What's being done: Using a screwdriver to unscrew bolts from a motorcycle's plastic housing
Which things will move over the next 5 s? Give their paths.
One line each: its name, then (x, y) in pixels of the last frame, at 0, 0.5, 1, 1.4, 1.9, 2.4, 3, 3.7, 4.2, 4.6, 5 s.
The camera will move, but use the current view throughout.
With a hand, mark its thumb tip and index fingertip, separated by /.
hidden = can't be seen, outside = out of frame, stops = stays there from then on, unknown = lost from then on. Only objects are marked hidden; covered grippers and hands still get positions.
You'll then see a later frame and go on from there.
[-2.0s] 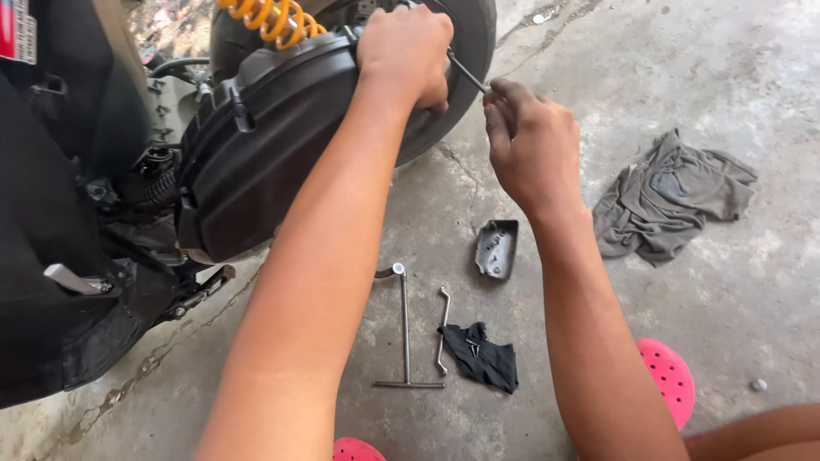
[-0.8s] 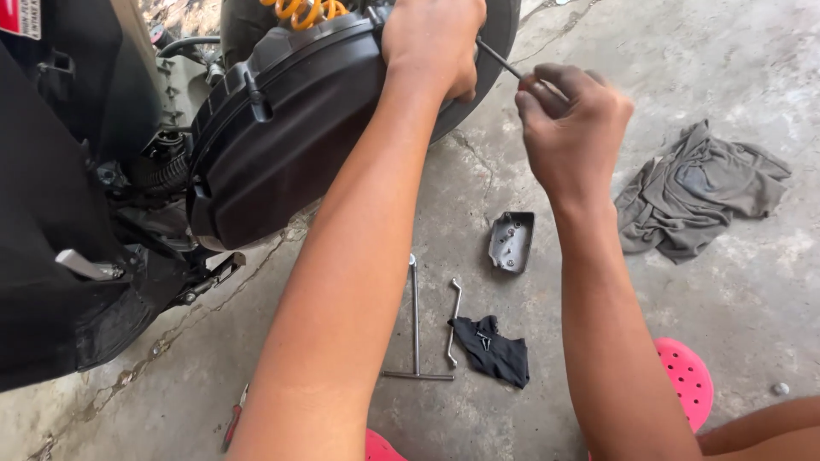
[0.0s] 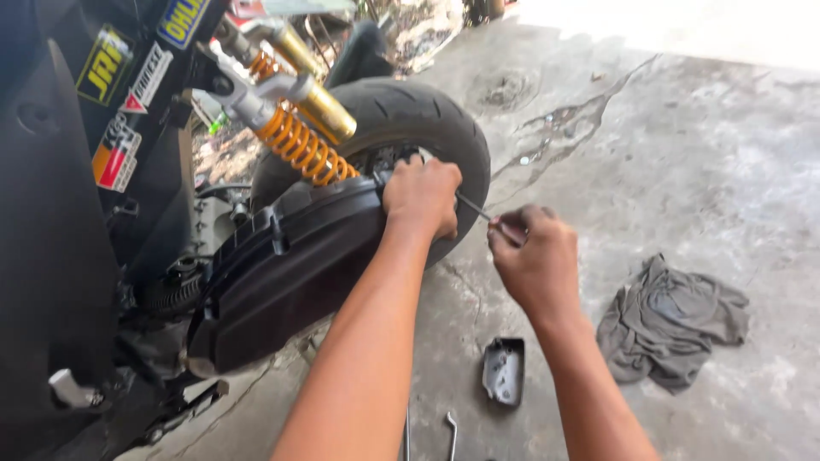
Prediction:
left hand: (449, 236)/(440, 197) (448, 220)/(440, 201) (445, 230)/(439, 200) (449, 230)/(440, 199) (455, 237)/(440, 201) (449, 220)/(442, 202) (440, 214)/(444, 204) (453, 232)/(445, 203) (446, 219)/(446, 205) stops
right hand: (491, 230)/(504, 225) (495, 228)/(494, 239) (486, 237)/(484, 239) (493, 248)/(505, 233) (496, 233)/(499, 234) (495, 245)/(503, 239) (507, 227)/(486, 235) (507, 239)/(511, 230) (499, 247)/(507, 234) (506, 227)/(495, 239) (507, 235)/(511, 233)

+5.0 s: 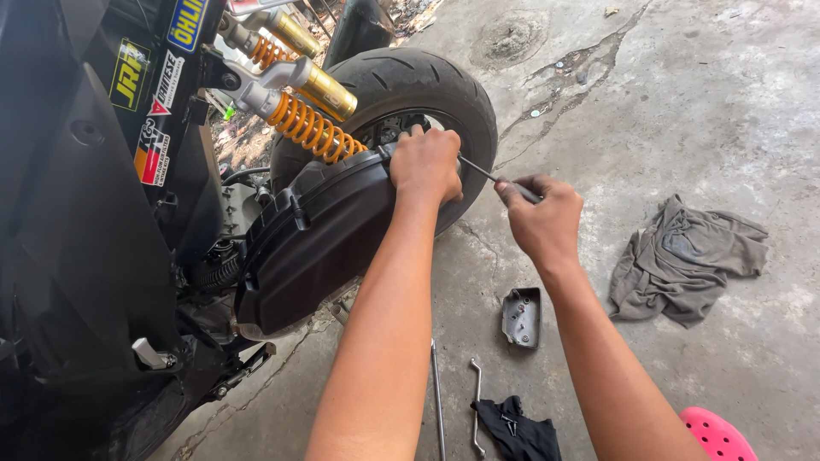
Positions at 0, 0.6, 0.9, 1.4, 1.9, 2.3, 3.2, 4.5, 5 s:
red-handled screwdriver: (498, 182) (501, 185) (496, 188) (497, 187) (496, 185) (496, 184) (494, 182) (499, 184) (413, 238)
left hand: (440, 181)/(445, 170) (444, 186)/(444, 173) (443, 183)/(444, 173) (448, 183)/(446, 173) (452, 187)/(449, 169) (450, 177)/(448, 163) (450, 166)/(449, 162) (455, 166)/(451, 160) (392, 277)/(397, 263)
right hand: (505, 191)/(510, 189) (508, 197)/(519, 187) (503, 191)/(508, 190) (501, 187)/(503, 195) (496, 190)/(507, 191) (501, 184)/(500, 196) (492, 195)/(488, 175) (494, 192)/(495, 174) (426, 262)/(416, 233)

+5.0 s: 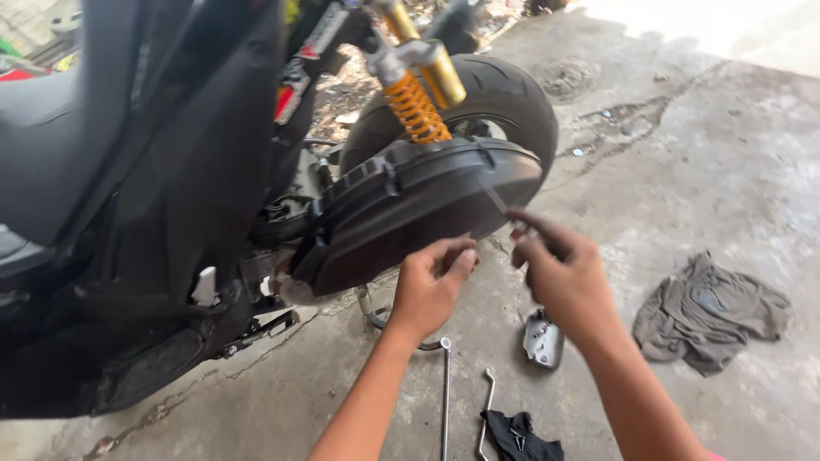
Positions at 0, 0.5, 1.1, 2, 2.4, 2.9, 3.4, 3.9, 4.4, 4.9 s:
red-handled screwdriver: (511, 220) (384, 272) (334, 255) (327, 249) (324, 254) (325, 265) (316, 264) (317, 263) (324, 263) (329, 262)
left hand: (473, 256)/(476, 245) (380, 252)/(391, 247) (332, 257)/(326, 235) (316, 257)/(310, 228) (337, 273)/(297, 196) (340, 258)/(302, 177) (344, 250)/(309, 177) (358, 254)/(309, 181) (354, 252)/(307, 178) (354, 254)/(311, 186)
right hand: (524, 244)/(511, 218) (385, 310)/(378, 270) (336, 289)/(332, 250) (343, 286)/(330, 243) (316, 280)/(323, 245) (321, 278)/(336, 251) (311, 292)/(326, 258) (316, 278)/(324, 264) (336, 266)/(329, 265) (322, 283)/(343, 278)

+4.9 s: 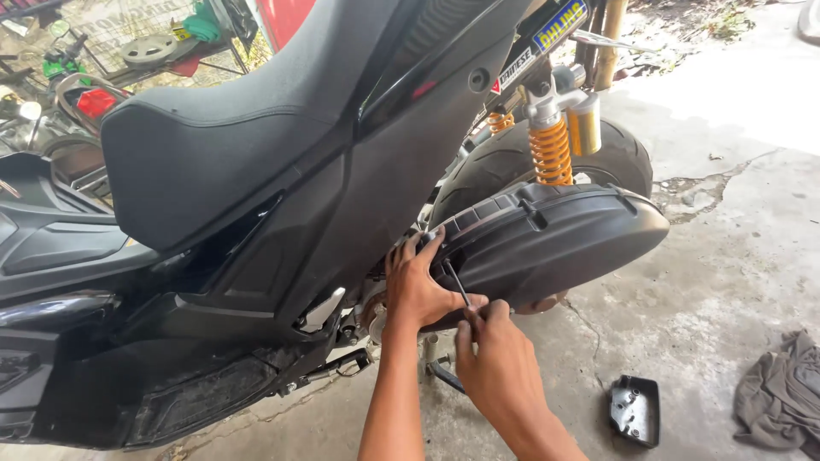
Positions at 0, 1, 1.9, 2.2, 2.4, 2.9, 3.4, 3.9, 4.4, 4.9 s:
left hand: (482, 303)/(442, 230) (472, 300)/(446, 233) (486, 307)/(444, 231) (490, 310)/(446, 231) (487, 309)/(446, 230) (454, 296)/(440, 232) (489, 308)/(445, 229) (461, 289)/(444, 227) stops
right hand: (463, 330)/(483, 327) (473, 340)/(480, 304) (480, 315)/(479, 314) (470, 342)/(486, 327) (477, 331)/(486, 327) (455, 320)/(461, 309) (460, 318)/(471, 322) (463, 313)/(470, 309) (473, 295)/(469, 299) (474, 318)/(471, 295)

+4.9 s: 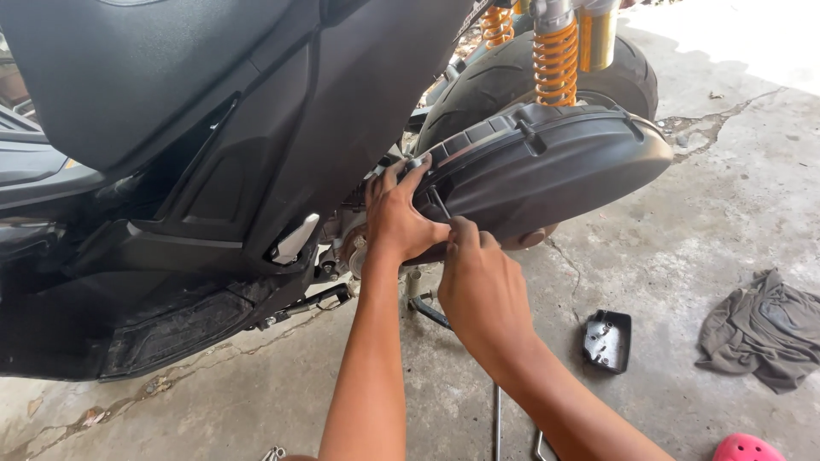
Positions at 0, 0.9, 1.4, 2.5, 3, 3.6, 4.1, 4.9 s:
left hand: (450, 228)/(430, 159) (445, 227)/(431, 158) (450, 226)/(429, 157) (448, 230)/(428, 163) (446, 227)/(425, 156) (466, 237)/(425, 161) (457, 231)/(427, 160) (440, 221)/(427, 158)
right hand: (459, 250)/(457, 227) (450, 257)/(459, 247) (456, 226)/(445, 244) (446, 251)/(457, 250) (435, 228)/(437, 238) (470, 256)/(461, 217) (459, 257)/(450, 219) (442, 229)/(440, 207)

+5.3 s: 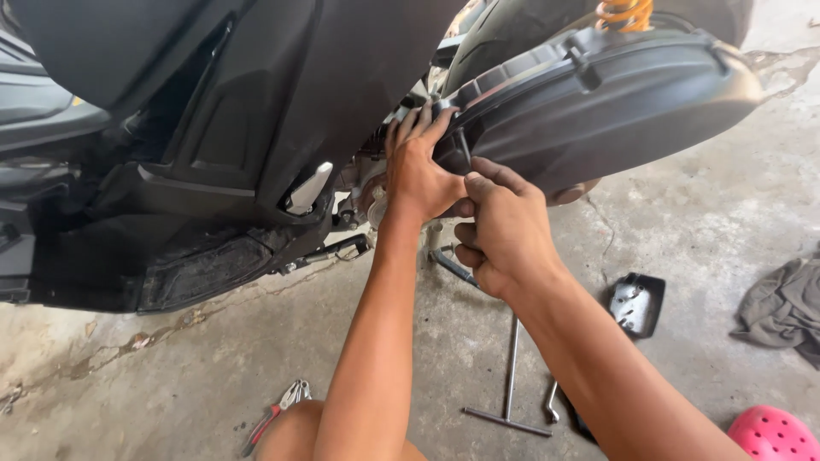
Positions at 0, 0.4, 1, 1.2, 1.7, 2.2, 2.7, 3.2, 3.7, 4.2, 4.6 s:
red-handled screwdriver: (470, 174) (509, 217) (682, 160) (689, 141) (613, 112) (602, 136) (603, 123) (618, 131) (603, 146) (602, 142) (611, 152)
left hand: (474, 177)/(458, 104) (491, 193)/(449, 114) (552, 184)/(497, 67) (576, 171)/(539, 48) (581, 153)/(543, 43) (576, 160)/(546, 45) (583, 160)/(558, 53) (573, 159)/(554, 61) (573, 163)/(553, 67) (571, 165)/(551, 70) (580, 169)/(559, 67)
right hand: (476, 174)/(476, 160) (516, 223)/(490, 201) (692, 174)/(662, 151) (703, 160)/(664, 131) (619, 138)/(606, 113) (602, 163)/(598, 128) (609, 151)/(600, 121) (640, 123)/(608, 111) (607, 174)/(602, 157) (606, 144)/(595, 147) (615, 166)/(614, 177)

